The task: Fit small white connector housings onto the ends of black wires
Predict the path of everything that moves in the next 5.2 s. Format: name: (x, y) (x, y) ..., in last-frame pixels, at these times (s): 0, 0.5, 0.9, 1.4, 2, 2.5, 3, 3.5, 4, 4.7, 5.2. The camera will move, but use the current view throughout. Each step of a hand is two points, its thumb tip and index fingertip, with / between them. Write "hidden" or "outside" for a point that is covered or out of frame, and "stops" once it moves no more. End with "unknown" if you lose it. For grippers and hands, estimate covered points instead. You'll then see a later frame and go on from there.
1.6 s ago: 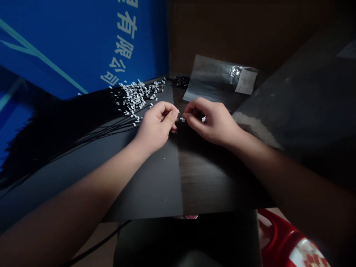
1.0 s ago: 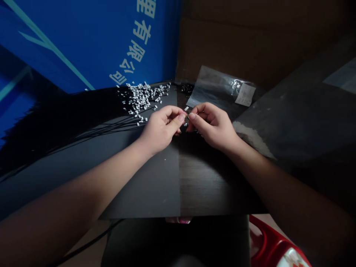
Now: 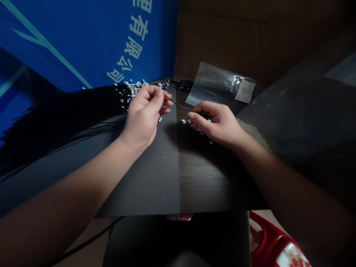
thin black wire: (180, 106) (152, 182) (191, 171) (186, 171) (146, 173) (165, 103) hidden hidden hidden hidden hidden
left hand: (167, 83)/(164, 98) (158, 76)/(154, 98) (198, 125)/(188, 128) (188, 120)/(186, 122) (188, 121)/(182, 126) (155, 113)/(150, 118) (98, 97)/(95, 94) (189, 137)/(192, 139) (240, 222)/(223, 214) (244, 228)/(234, 220) (246, 229)/(242, 219)
right hand: (185, 116)/(193, 120) (206, 180)/(188, 178) (185, 123)/(188, 120) (185, 122)/(179, 119) (181, 125)/(187, 123) (204, 98)/(209, 98) (199, 110)/(197, 110) (219, 95)/(215, 95) (197, 100)/(194, 101) (179, 86)/(179, 87) (182, 96)/(178, 89)

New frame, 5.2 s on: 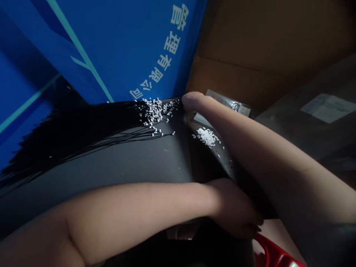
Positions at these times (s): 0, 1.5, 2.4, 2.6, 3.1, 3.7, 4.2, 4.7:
thin black wire: hidden (301, 63) (232, 175) stops
left hand: (259, 237)/(252, 229) (247, 210)/(233, 206) (194, 135)/(192, 135) (197, 137)/(195, 135) (195, 135)/(194, 136) (192, 135)/(193, 133) (195, 135)/(192, 137) (192, 134)/(192, 134)
right hand: (189, 113)/(185, 106) (267, 92)/(283, 92) (223, 117)/(219, 118) (222, 117)/(219, 118) stops

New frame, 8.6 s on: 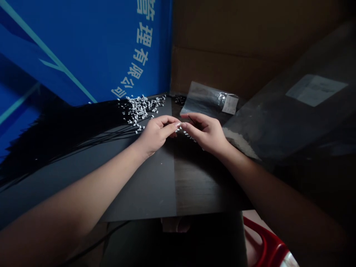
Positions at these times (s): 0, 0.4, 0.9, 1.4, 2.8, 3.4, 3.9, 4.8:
thin black wire: hidden hidden hidden hidden (208, 147) (212, 149) (208, 160) (205, 167)
right hand: (182, 124)/(180, 119) (181, 126)/(178, 123) (184, 125)/(180, 125) (181, 126)/(179, 124) (202, 109)/(199, 111) (190, 114)/(194, 117) (185, 126)/(183, 127) (183, 126)/(183, 128)

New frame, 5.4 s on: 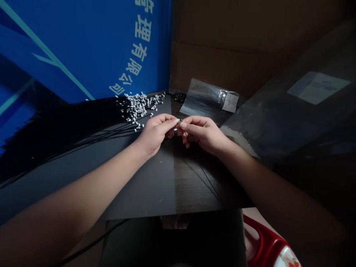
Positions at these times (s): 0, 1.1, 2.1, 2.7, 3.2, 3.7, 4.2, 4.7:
thin black wire: (204, 169) (212, 177) (209, 171) stops

